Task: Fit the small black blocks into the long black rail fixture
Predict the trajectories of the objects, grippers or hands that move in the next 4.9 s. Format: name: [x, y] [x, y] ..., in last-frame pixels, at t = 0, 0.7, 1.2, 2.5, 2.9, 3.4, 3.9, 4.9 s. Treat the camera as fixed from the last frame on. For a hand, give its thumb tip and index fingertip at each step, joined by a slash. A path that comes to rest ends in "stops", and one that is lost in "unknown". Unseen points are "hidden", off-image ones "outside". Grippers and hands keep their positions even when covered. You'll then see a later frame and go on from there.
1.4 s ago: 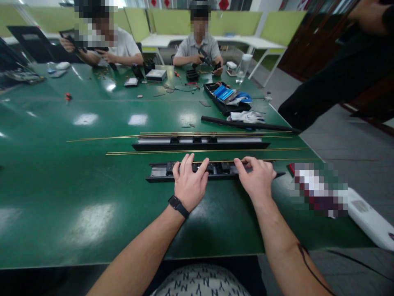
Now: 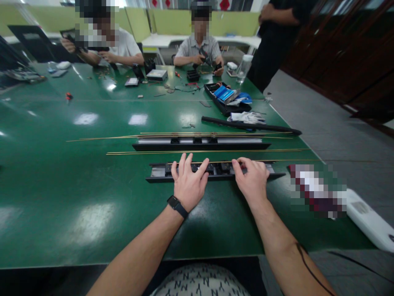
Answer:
thin brass rod: [260, 161] [261, 161] [259, 160] [264, 161] [259, 160] [249, 161] [246, 162] [245, 162]
left hand: [206, 173]/[208, 160] [205, 172]/[199, 156] [205, 171]/[202, 159] [205, 171]/[201, 160] [204, 171]/[201, 160] [204, 171]/[201, 160] [204, 171]/[200, 160] [205, 172]/[199, 157]
right hand: [234, 162]/[236, 163] [234, 161]/[236, 163] [235, 162]/[236, 162] [287, 152]/[285, 163] [248, 160]/[252, 157] [245, 162]/[250, 158] [243, 162]/[247, 161] [236, 164]/[237, 162]

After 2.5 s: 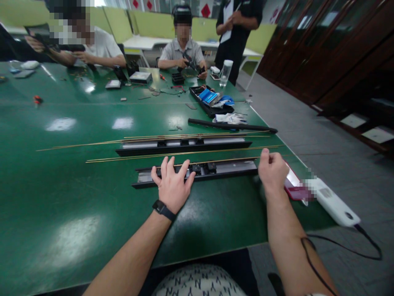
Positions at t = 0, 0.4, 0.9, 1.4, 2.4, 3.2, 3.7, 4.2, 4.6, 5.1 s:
thin brass rod: [246, 159] [241, 158] [233, 160] [230, 160] stops
right hand: [264, 149]/[264, 159] [232, 159]/[235, 155] [229, 161]/[233, 156] [227, 161]/[231, 160] [220, 163]/[222, 161] [222, 162]/[222, 160] [222, 163]/[221, 161] [222, 162]/[221, 161] [222, 162]/[222, 160] [224, 161]/[226, 158]

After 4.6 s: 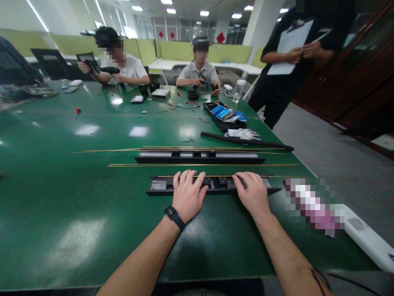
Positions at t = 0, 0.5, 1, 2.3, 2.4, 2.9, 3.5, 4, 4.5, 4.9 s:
left hand: [205, 186]/[205, 174] [205, 186]/[204, 174] [205, 186]/[204, 173] [205, 186]/[205, 173] [205, 186]/[205, 173] [205, 186]/[205, 172] [205, 186]/[204, 172] [205, 186]/[205, 172] [205, 186]/[204, 176] [205, 186]/[202, 182]

